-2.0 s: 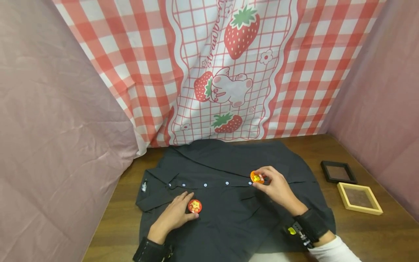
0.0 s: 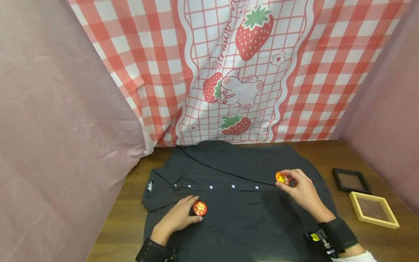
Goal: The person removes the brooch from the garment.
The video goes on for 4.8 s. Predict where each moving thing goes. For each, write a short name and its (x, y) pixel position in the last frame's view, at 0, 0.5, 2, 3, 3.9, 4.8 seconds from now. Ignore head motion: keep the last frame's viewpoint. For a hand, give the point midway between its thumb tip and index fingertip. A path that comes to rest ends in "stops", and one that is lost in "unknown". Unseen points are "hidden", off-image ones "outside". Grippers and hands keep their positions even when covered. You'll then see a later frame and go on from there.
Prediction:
round orange brooch: (282, 178) (290, 176) (314, 169) (329, 167) (341, 168) (347, 169)
right hand: (282, 179) (289, 176) (313, 169) (328, 167) (340, 167) (346, 169)

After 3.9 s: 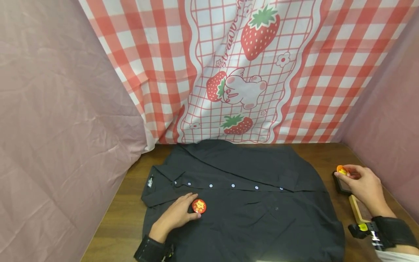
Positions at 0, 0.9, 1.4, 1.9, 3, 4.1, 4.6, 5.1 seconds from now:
round orange brooch: (342, 171) (348, 172) (352, 173) (353, 173) (351, 178) hidden hidden (348, 184)
right hand: (341, 170) (347, 171) (351, 172) (353, 172) (353, 178) unknown

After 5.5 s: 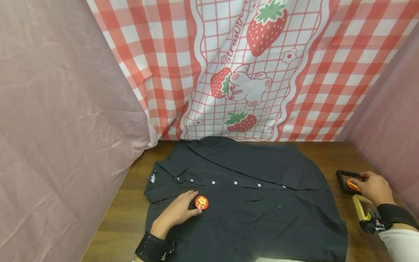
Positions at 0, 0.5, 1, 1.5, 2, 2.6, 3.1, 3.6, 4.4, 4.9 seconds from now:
right hand: (358, 177) (349, 170) (340, 166) (334, 167) (326, 168) (313, 169) (303, 171) (292, 172) (278, 172) (265, 174)

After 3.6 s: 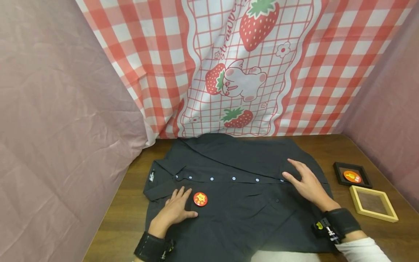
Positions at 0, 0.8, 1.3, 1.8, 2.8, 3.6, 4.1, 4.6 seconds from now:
right hand: (289, 166) (274, 166) (262, 169) (256, 171) (239, 176) (227, 181) (223, 182) (217, 185)

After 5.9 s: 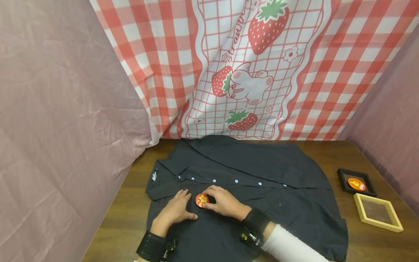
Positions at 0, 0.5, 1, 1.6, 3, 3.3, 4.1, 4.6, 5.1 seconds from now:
left hand: (198, 205) (198, 206) (198, 205) (198, 205) (198, 204) (200, 201) (205, 193) stops

